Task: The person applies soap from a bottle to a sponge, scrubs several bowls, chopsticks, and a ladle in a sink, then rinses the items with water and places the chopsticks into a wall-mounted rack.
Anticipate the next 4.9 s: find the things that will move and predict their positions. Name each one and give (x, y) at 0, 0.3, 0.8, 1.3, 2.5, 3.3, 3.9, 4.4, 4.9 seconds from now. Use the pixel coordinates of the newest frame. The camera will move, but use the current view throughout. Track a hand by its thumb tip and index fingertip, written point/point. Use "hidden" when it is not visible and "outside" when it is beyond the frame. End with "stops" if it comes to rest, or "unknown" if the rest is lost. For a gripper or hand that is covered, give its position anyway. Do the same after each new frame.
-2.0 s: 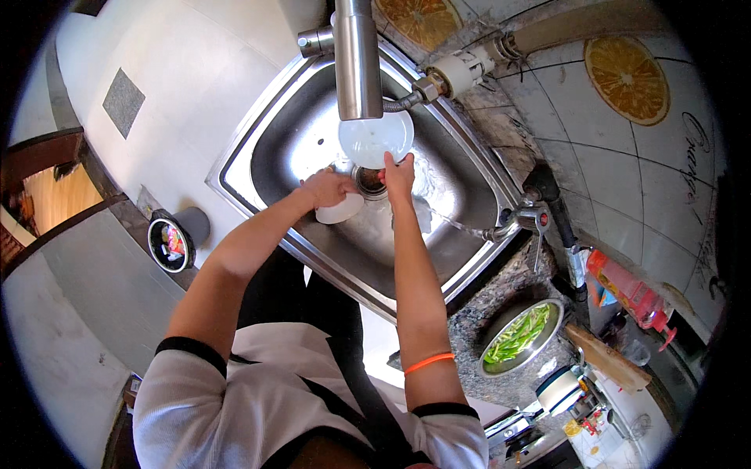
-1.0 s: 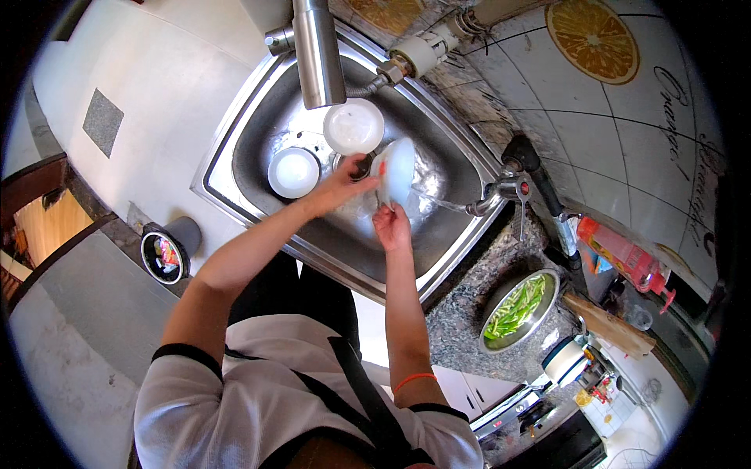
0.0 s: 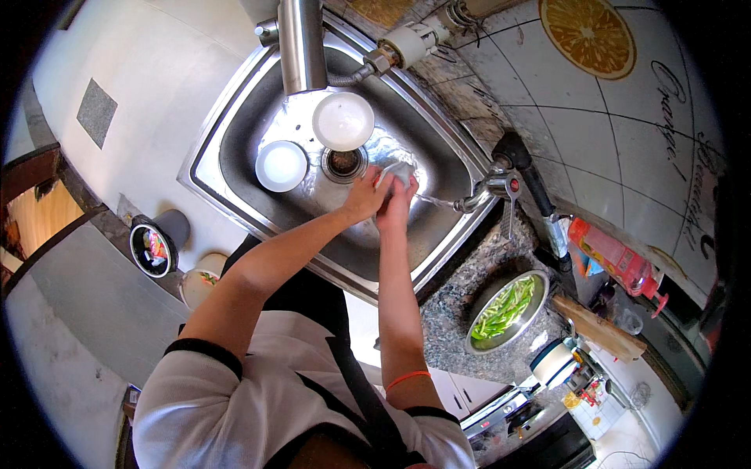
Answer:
large pale bowl with red flower pattern: (385, 184) (378, 186) (378, 185) (393, 185) (400, 211) (403, 191) (337, 199) (329, 195) (329, 195)
small white bowl: (343, 121) (343, 121) (343, 121) (343, 121) (343, 121) (339, 123) (378, 133) (398, 175) (403, 194)
white dishcloth: (398, 176) (378, 206) (392, 191) (379, 217) (364, 245) (361, 235) stops
left hand: (387, 176)/(381, 171) (374, 161)/(370, 165) (372, 169)/(365, 160) (372, 199)/(378, 199) (378, 190)/(378, 177) (330, 138)/(321, 125) (375, 153)/(379, 119) (402, 173)/(386, 155) (436, 203)/(436, 189)
right hand: (396, 183)/(401, 176) (372, 213)/(374, 200) (383, 196)/(392, 183) (374, 228)/(383, 222) (387, 224)/(380, 217) (408, 216)/(426, 202) (351, 211)/(358, 198) (396, 208)/(406, 198) (417, 207)/(416, 196)

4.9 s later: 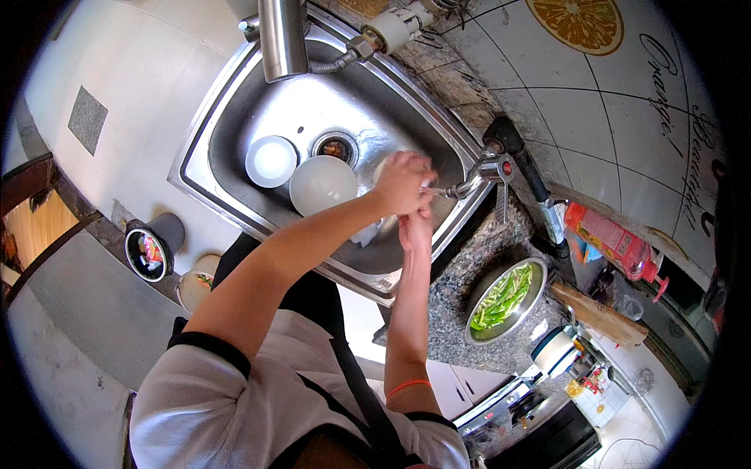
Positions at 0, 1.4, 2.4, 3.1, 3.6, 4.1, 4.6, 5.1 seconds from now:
small white bowl: (391, 176) (403, 172) (379, 171) (408, 168) (400, 178) (390, 183) stops
small pink and white bowl: (271, 161) (271, 161) (271, 161) (265, 161) (304, 135) (408, 181) (398, 169) (361, 181)
left hand: (428, 192)/(429, 179) (396, 201)/(405, 181) (384, 143)/(380, 147) (310, 147)/(317, 134) (287, 132)/(294, 119) (398, 180)/(392, 159) (395, 171)/(382, 151) (352, 180)/(351, 163)
right hand: (410, 197)/(409, 186) (415, 186)/(408, 180) (391, 207)/(402, 178) (403, 191)/(435, 176) (401, 198)/(398, 189) (400, 212)/(430, 196) (418, 187)/(418, 175) (371, 214)/(377, 202)

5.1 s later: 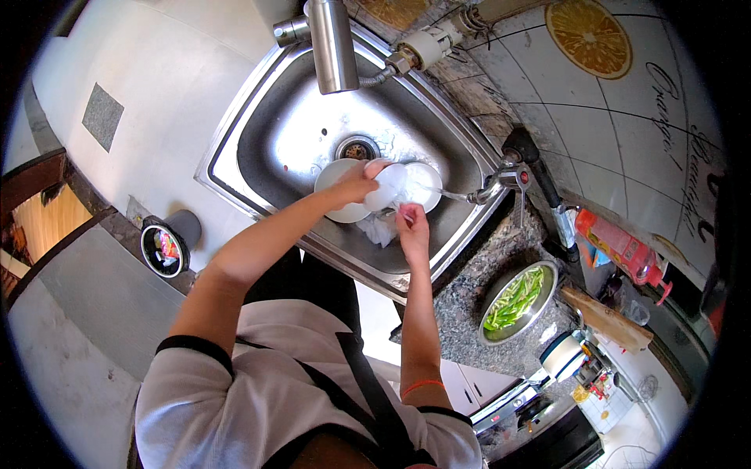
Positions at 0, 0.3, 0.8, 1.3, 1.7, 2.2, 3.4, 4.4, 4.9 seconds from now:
small pink and white bowl: (386, 185) (347, 187) stops
white dishcloth: (379, 229) (377, 225) (421, 210) (414, 195) (418, 205) (392, 181) (391, 260) (400, 221) (403, 207)
left hand: (376, 183)/(375, 167) (346, 190)/(341, 168) (334, 184)/(332, 167) (368, 189)/(360, 172) (423, 180)/(423, 183) (412, 185)/(410, 186) (414, 231)/(425, 236) (380, 169)/(370, 158) (387, 159)/(387, 154)
right hand: (392, 216)/(398, 205) (379, 230)/(396, 217) (431, 202)/(444, 198) (414, 183)/(423, 181) (420, 208)/(423, 202) (399, 151)/(391, 143) (467, 205)/(429, 187) (396, 109)/(386, 124) (419, 210)/(426, 191)

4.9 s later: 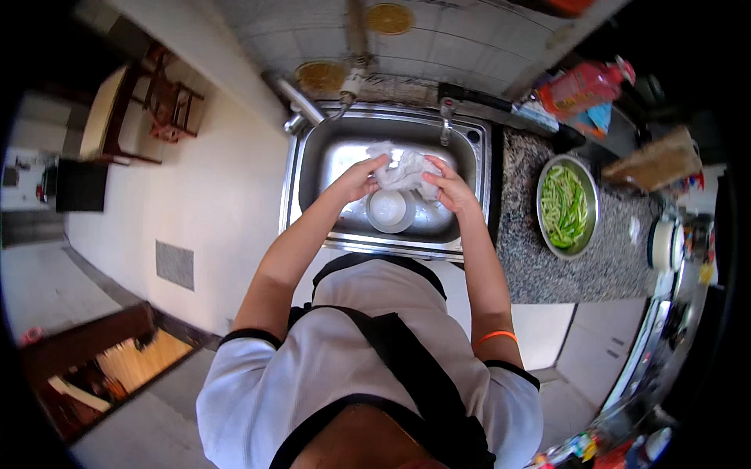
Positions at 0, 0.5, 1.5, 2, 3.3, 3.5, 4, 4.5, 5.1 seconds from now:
small pink and white bowl: (388, 208) (388, 208) (386, 208) (377, 210) (398, 170) (394, 150) (401, 173) (363, 170) (363, 188)
white dishcloth: (404, 172) (413, 189) (479, 227) (470, 236) (422, 147) (404, 187) (417, 157) (393, 169) (355, 180)
left hand: (385, 159)/(388, 160) (395, 187)/(407, 158) (388, 214)/(391, 204) (372, 227)/(373, 224) (391, 183)/(398, 174) (392, 164)/(398, 154) (395, 194)/(402, 187) (347, 143)/(382, 154) (343, 161)/(367, 158)
right hand: (423, 175)/(422, 163) (434, 185)/(430, 175) (464, 224)/(465, 212) (458, 231)/(461, 220) (416, 150)/(394, 145) (409, 150)/(396, 139) (421, 132)/(394, 138) (384, 173)/(385, 166) (364, 171)/(347, 146)

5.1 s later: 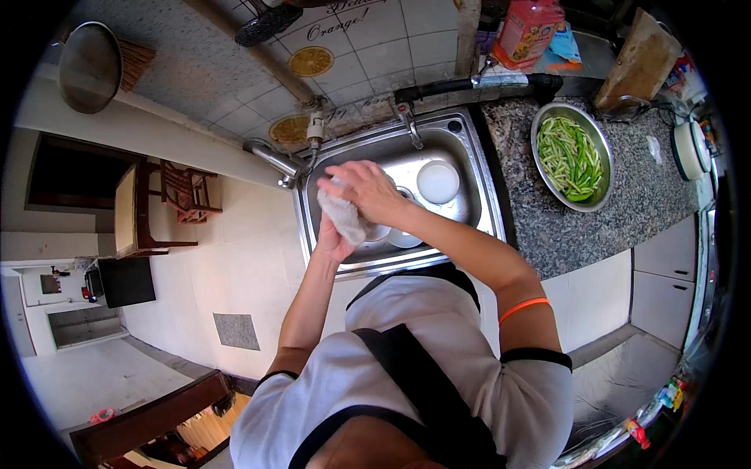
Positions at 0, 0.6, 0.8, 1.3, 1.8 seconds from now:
small pink and white bowl: (358, 217) (357, 207) (361, 220) (424, 207) (529, 250)
white dishcloth: (341, 213) (384, 200) (379, 197) (459, 228) (592, 295)
left hand: (328, 199)/(352, 188) (357, 222)/(343, 182) (349, 215)/(345, 194) (413, 217)/(417, 207) (519, 252)/(519, 230)
right hand: (349, 202)/(321, 187) (373, 208)/(379, 186) (391, 208)/(400, 179) (432, 225)/(441, 205) (577, 278)/(600, 258)

